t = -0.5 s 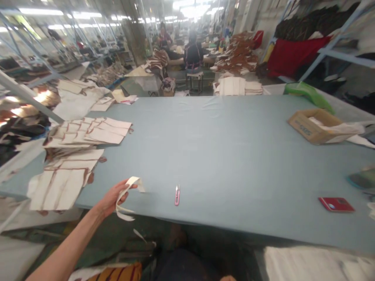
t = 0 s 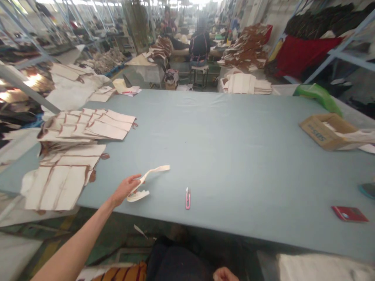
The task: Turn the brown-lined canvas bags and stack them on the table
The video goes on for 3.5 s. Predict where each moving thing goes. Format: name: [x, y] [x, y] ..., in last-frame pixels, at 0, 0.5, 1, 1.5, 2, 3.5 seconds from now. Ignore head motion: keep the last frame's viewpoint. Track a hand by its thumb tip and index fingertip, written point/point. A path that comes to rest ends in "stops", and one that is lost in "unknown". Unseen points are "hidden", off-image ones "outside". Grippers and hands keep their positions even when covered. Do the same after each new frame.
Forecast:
cream fabric strip: [145, 176] [144, 189] [136, 190] [135, 191] [135, 191] [144, 187]
left hand: [141, 176]/[141, 177] [140, 188]/[140, 186] [131, 187]/[129, 186] [121, 199]/[120, 189] [114, 201]/[111, 197] [132, 199]/[131, 196]

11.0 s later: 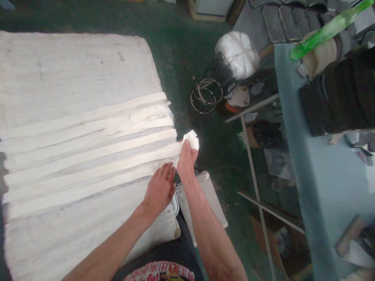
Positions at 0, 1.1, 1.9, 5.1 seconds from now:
bunch of cream fabric strips: [144, 162] hidden [127, 169] outside
left hand: [171, 182]/[176, 169] [143, 191]/[148, 180] [139, 195]/[143, 182] outside

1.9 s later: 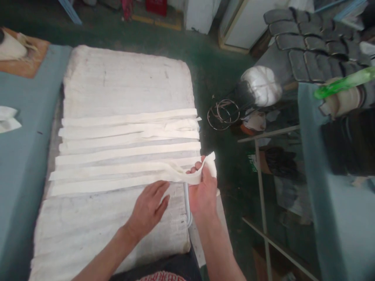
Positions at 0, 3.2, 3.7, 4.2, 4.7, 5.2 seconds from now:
bunch of cream fabric strips: [167, 171] outside hidden hidden hidden hidden
left hand: [165, 196]/[170, 185] outside unknown
right hand: [200, 160]/[201, 158] outside unknown

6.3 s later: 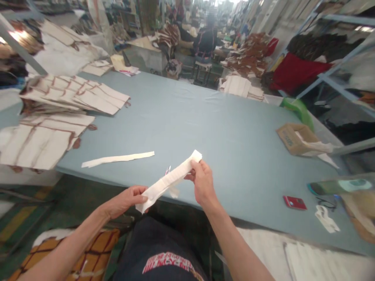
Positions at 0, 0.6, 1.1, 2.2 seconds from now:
bunch of cream fabric strips: [171, 179] [115, 173] [125, 172] [129, 174]
left hand: [151, 200]/[152, 202] [97, 179]/[89, 184] unknown
right hand: [188, 160]/[188, 162] [138, 162]/[138, 165] [148, 161]/[149, 163] [157, 165]/[158, 169]

